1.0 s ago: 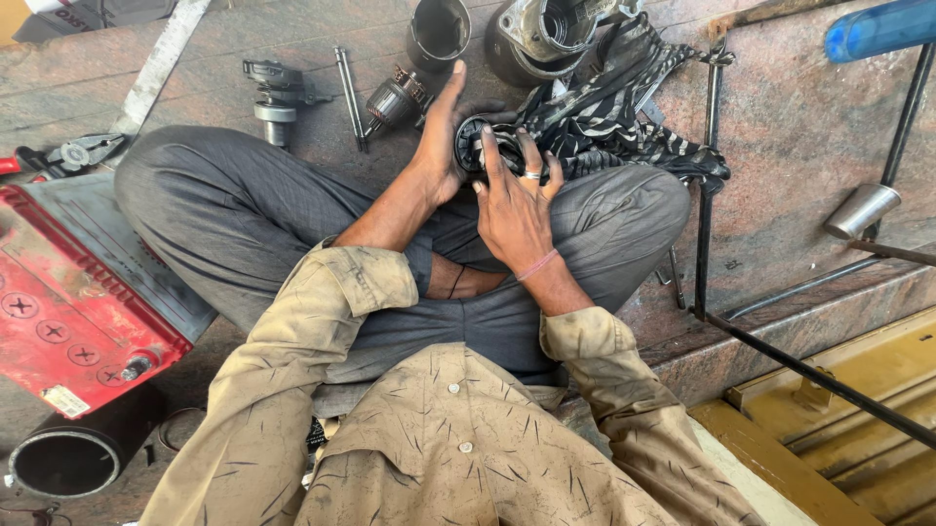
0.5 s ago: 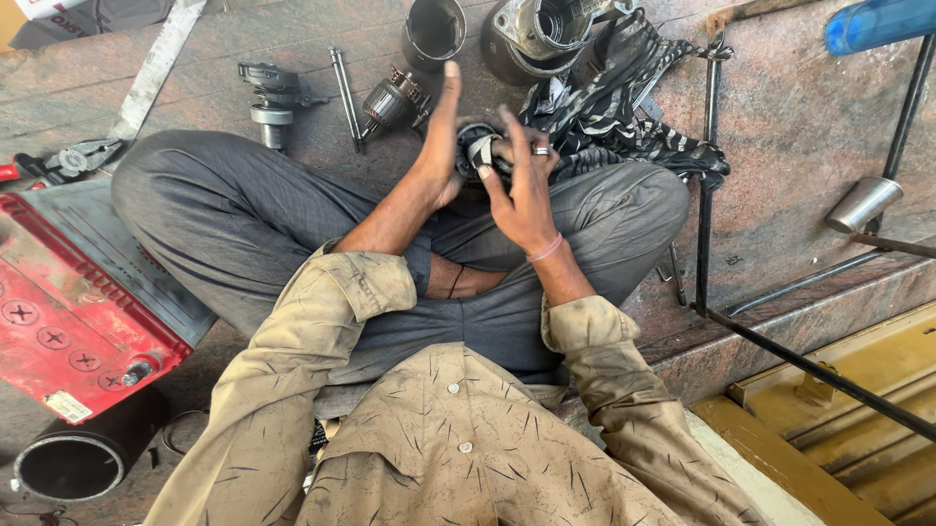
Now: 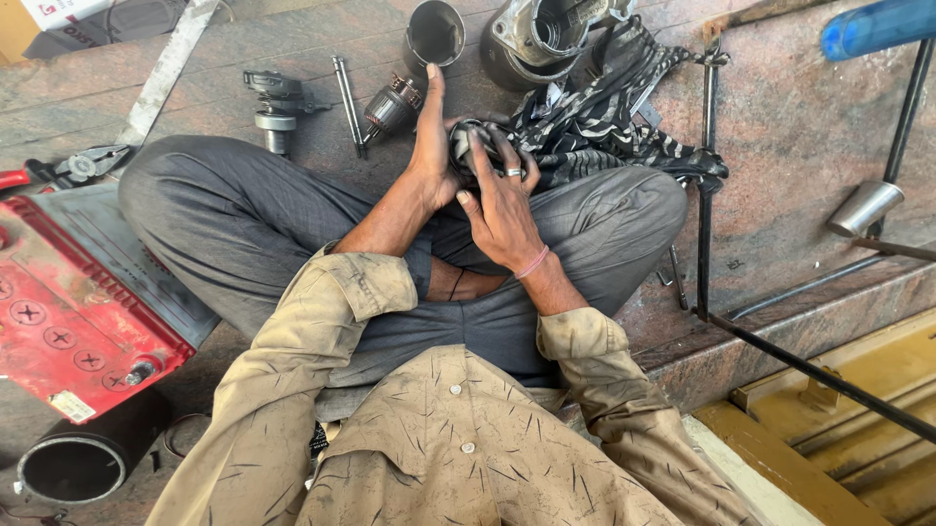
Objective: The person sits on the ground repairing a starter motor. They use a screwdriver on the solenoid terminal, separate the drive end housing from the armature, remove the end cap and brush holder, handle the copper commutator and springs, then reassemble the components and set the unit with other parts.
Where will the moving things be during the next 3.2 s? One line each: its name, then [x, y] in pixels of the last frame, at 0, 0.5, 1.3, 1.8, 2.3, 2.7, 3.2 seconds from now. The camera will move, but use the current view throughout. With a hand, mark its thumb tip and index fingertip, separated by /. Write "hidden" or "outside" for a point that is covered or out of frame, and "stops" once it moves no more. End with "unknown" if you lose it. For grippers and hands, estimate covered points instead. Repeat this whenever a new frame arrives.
left hand: [424, 72]/[502, 125] [430, 84]/[494, 113] [411, 67]/[505, 114] [417, 66]/[494, 116] [421, 61]/[483, 96] [443, 73]/[484, 95] [441, 65]/[478, 92]
right hand: [459, 191]/[477, 134] [460, 178]/[498, 118] [459, 199]/[483, 142] [452, 185]/[476, 128] [467, 190]/[500, 145] [470, 168]/[510, 120] [466, 170]/[474, 131]

